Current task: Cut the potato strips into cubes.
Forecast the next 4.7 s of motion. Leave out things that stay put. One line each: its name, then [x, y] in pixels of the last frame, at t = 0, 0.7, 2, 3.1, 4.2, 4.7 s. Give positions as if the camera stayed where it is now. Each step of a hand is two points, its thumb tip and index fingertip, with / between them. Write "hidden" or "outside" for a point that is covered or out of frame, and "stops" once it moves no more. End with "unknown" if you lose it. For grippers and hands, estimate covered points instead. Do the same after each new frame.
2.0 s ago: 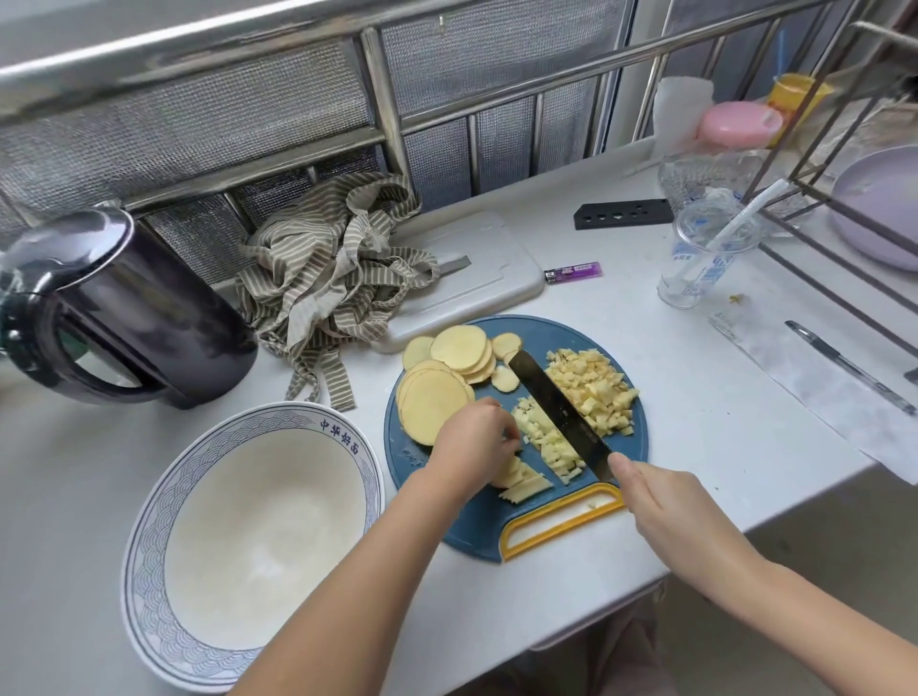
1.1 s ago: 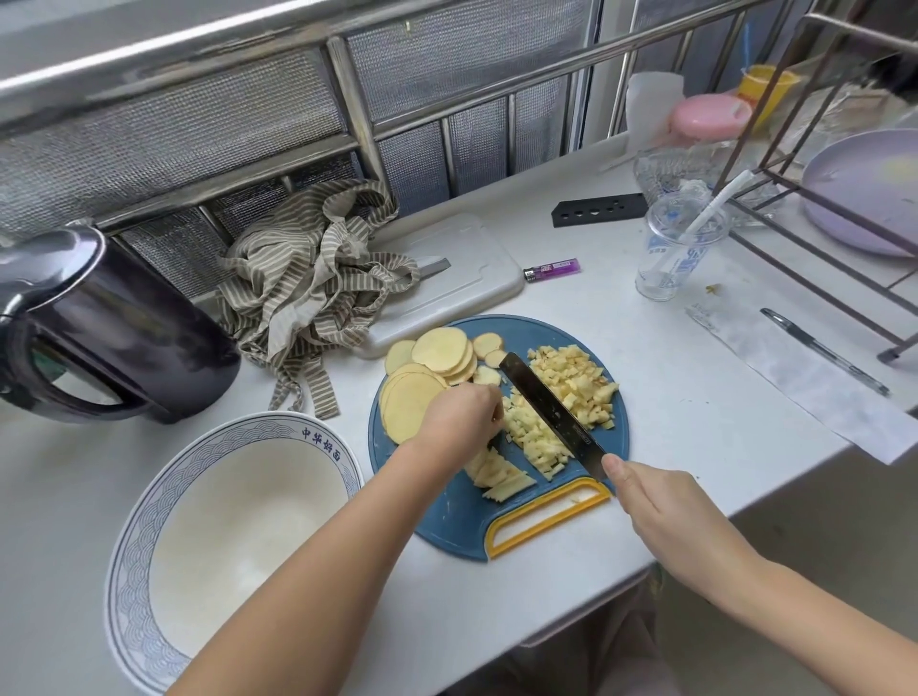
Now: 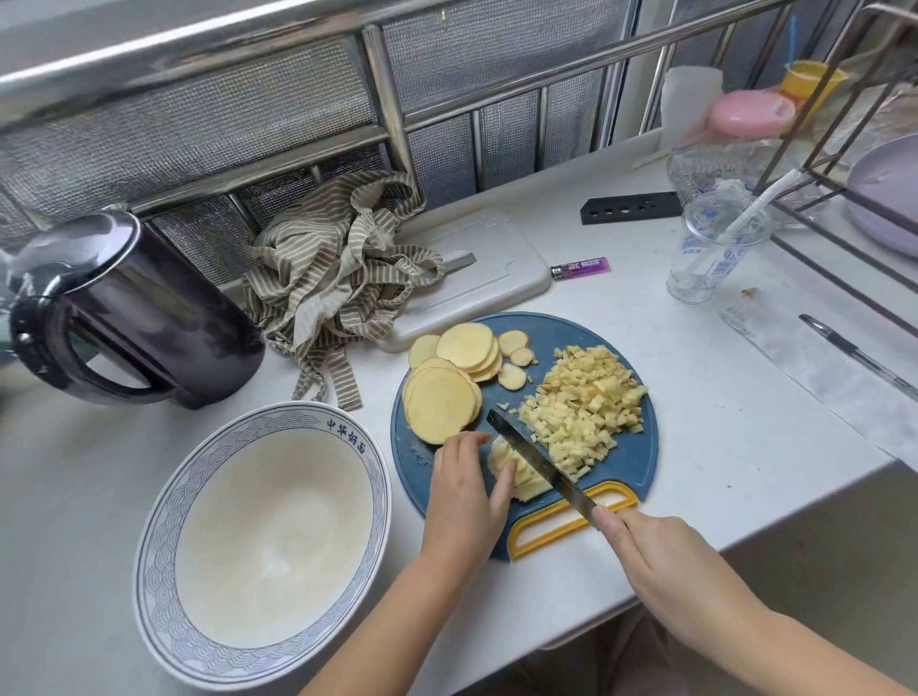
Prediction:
black kitchen knife: [565, 487] [566, 490] [556, 501] [559, 494] [549, 496] [541, 490]
left hand: [510, 458]/[490, 432] [532, 488]/[495, 450] [530, 488]/[489, 459] [533, 489]/[493, 460] [524, 492]/[493, 456] [520, 493]/[490, 464]
right hand: [604, 505]/[618, 554] [596, 502]/[610, 555] [566, 517]/[584, 539] [584, 503]/[589, 564] [573, 500]/[588, 565] [562, 493]/[582, 558]

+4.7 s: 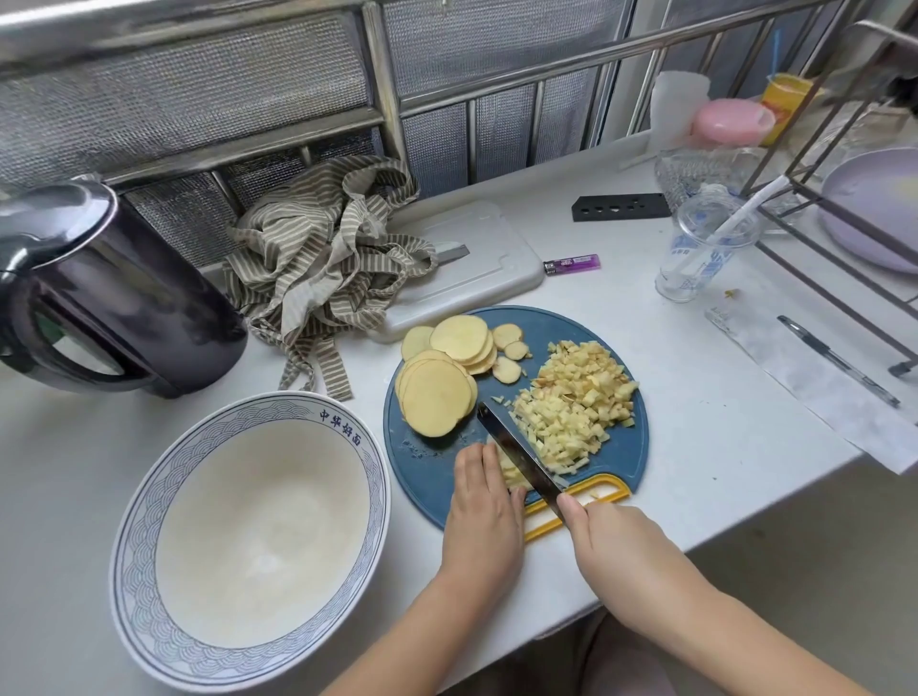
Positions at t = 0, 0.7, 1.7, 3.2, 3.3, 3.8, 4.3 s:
right hand: [562, 485]/[582, 549] [544, 504]/[557, 532] [563, 501]/[564, 544] [577, 485]/[568, 514] [579, 482]/[574, 526] [574, 486]/[582, 546] [557, 513]/[565, 567]

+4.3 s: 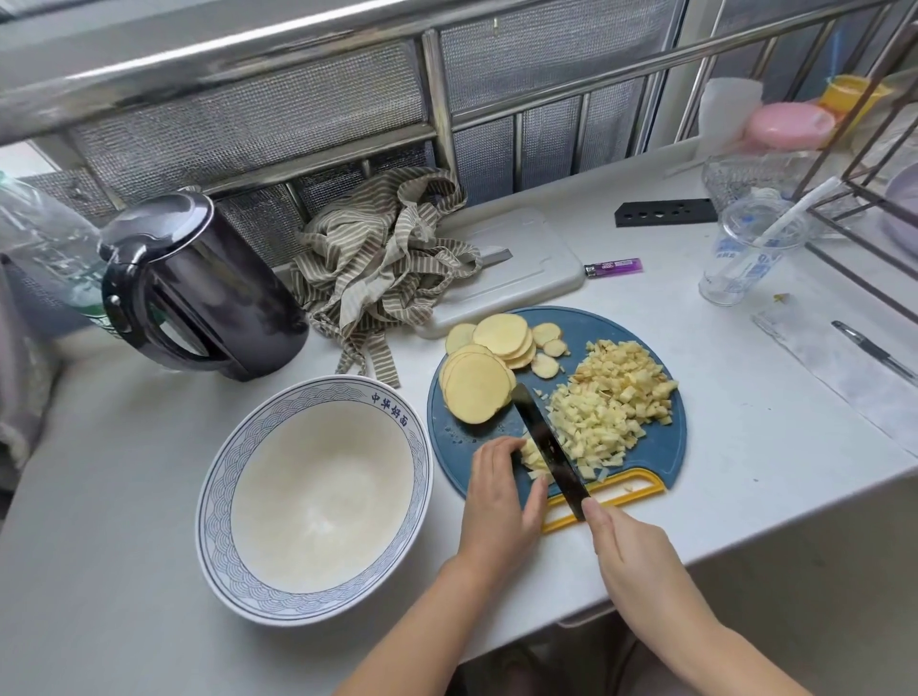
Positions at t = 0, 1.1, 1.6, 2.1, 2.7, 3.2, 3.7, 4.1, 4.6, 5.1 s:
black kitchen knife: [565, 478] [555, 474] [554, 476] [555, 478] [558, 484] [574, 474] [573, 479] [557, 484] [551, 484] [583, 464]
left hand: [547, 473]/[524, 441] [542, 478]/[530, 454] [527, 476]/[527, 456] [539, 478]/[527, 455] [542, 475]/[527, 455] [544, 470]/[528, 457] [537, 468]/[515, 442] [521, 455]/[511, 454] [521, 447]/[510, 459] [523, 445]/[513, 459]
right hand: [589, 495]/[595, 546] [570, 485]/[582, 514] [565, 491]/[580, 518] [562, 496]/[583, 511] [565, 500]/[587, 514] [593, 490]/[602, 513] [597, 497]/[586, 532] [582, 503]/[575, 531] [562, 501]/[577, 524] [604, 473]/[598, 515]

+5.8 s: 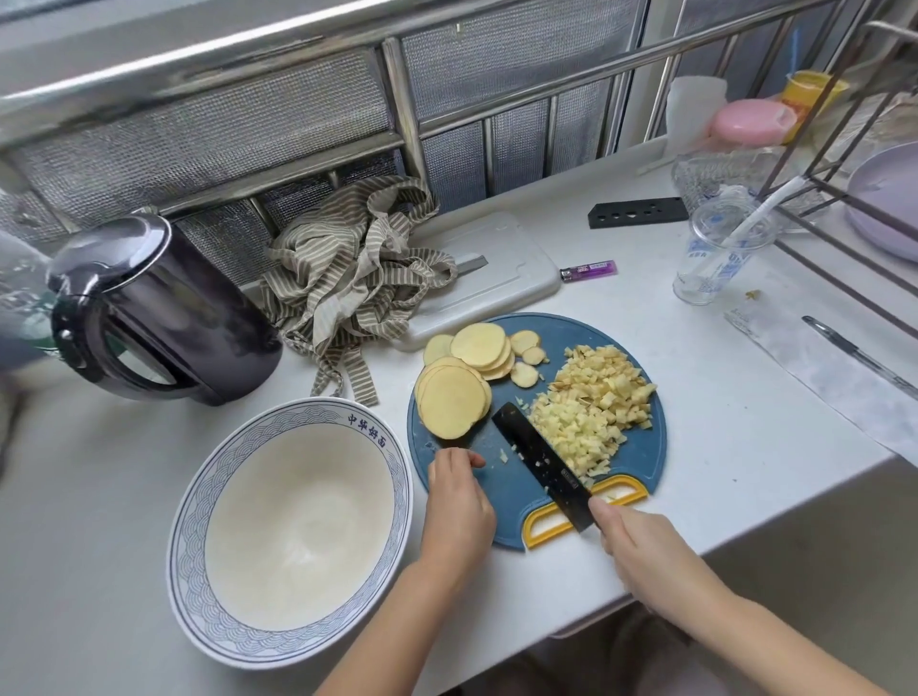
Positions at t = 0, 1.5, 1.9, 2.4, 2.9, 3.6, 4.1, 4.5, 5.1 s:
black kitchen knife: [565, 489] [670, 383] [662, 389] [658, 377] [670, 383] [668, 356] [656, 341] [635, 367] [684, 338]
left hand: [467, 475]/[479, 458] [587, 501]/[576, 504] [577, 490]/[581, 495] [589, 461]/[595, 462] [616, 479]/[608, 477] [598, 446]/[596, 442] [538, 371]/[538, 359] [682, 381]/[645, 329] [614, 419]/[561, 359]
right hand: [595, 495]/[606, 548] [699, 388]/[709, 443] [689, 393]/[701, 448] [686, 378]/[696, 432] [696, 388]/[712, 441] [694, 355]/[722, 404] [681, 338]/[723, 352] [667, 367]/[689, 356] [719, 333]/[758, 323]

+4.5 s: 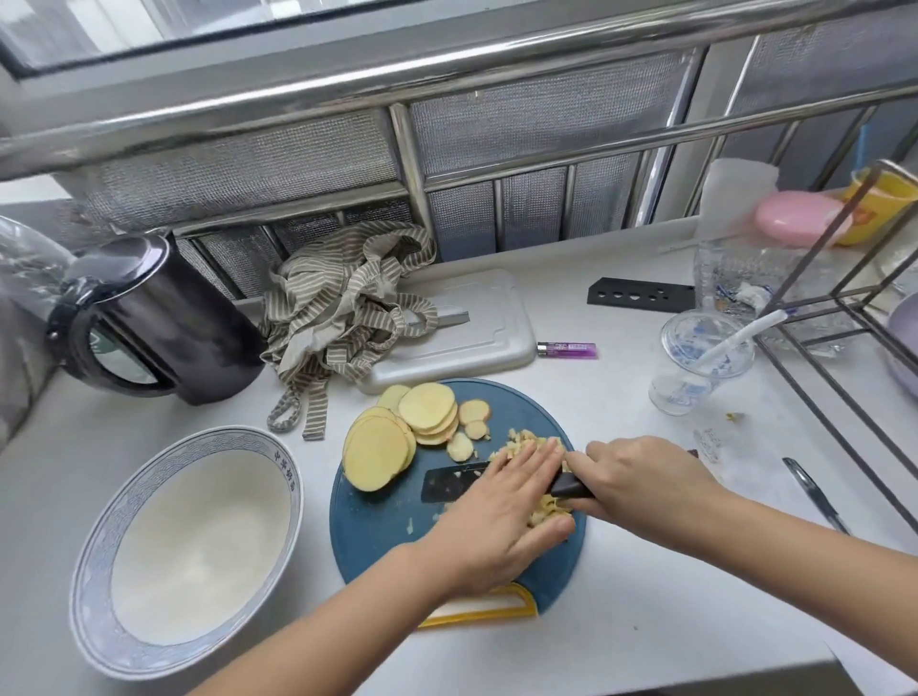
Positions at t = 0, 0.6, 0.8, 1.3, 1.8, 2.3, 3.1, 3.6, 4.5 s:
black kitchen knife: [538, 481] [592, 464] [602, 437] [568, 460] [599, 465] [590, 514] [527, 564] [478, 571] [540, 480]
left hand: [570, 513]/[561, 442] [508, 527]/[486, 445] [476, 474]/[464, 441] [469, 499]/[543, 425] [465, 494]/[493, 409] [432, 457]/[440, 418] [400, 518]/[395, 464] [376, 521]/[368, 464] [390, 449]/[366, 405]
right hand: [564, 492]/[601, 482] [624, 472]/[677, 469] [622, 440]/[673, 474] [579, 443]/[600, 495] [621, 446]/[649, 503] [615, 509]/[653, 563] [546, 552]/[588, 602] [496, 561]/[536, 613] [558, 475]/[579, 530]

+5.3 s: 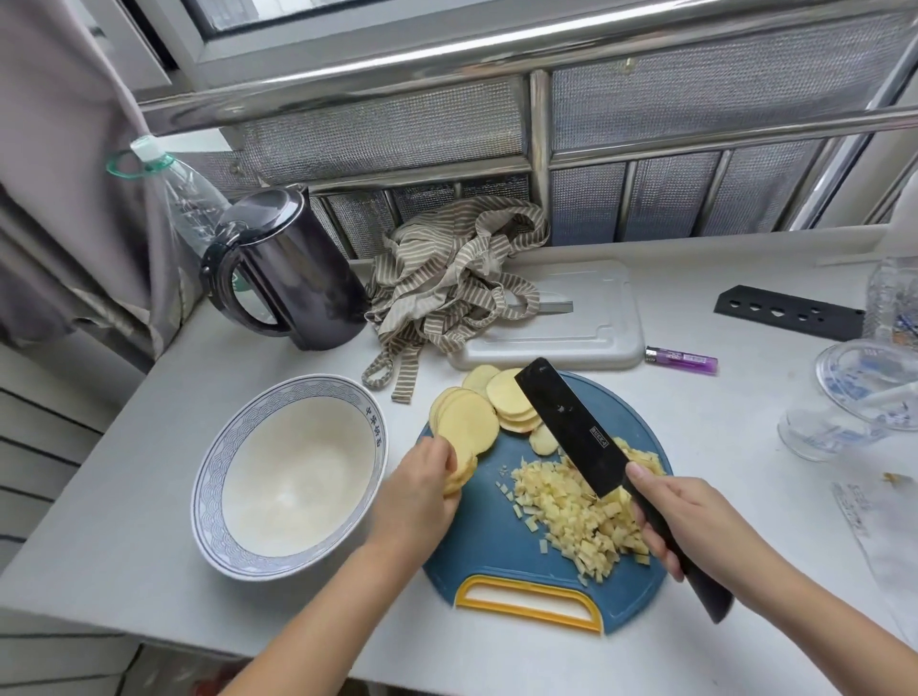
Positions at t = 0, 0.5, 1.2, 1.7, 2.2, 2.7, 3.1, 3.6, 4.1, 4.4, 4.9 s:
black kitchen knife: [604, 464] [608, 460] [667, 464] [645, 474] [612, 484] [613, 479] [609, 480] [599, 472] [593, 478] [594, 474] [616, 473]
stack of round potato slices: [455, 468] [466, 523] [441, 514] [465, 524] [462, 522] [459, 522] [460, 523] [458, 522] [463, 524] stops
left hand: [451, 497]/[451, 475] [468, 466]/[464, 436] [529, 473]/[525, 425] [494, 528]/[505, 457] [466, 548]/[494, 506] [446, 553]/[480, 515] [467, 560]/[484, 487] [469, 575]/[469, 464] [495, 540]/[450, 473] [484, 460]/[441, 414] [472, 431]/[454, 391]
right hand: [622, 463]/[636, 525] [628, 460]/[640, 521] [690, 468]/[703, 532] [664, 476]/[677, 539] [634, 485]/[651, 547] [631, 482]/[648, 543] [628, 480]/[646, 543] [617, 472]/[634, 536] [610, 480]/[623, 540] [613, 476]/[624, 539] [634, 477]/[645, 538]

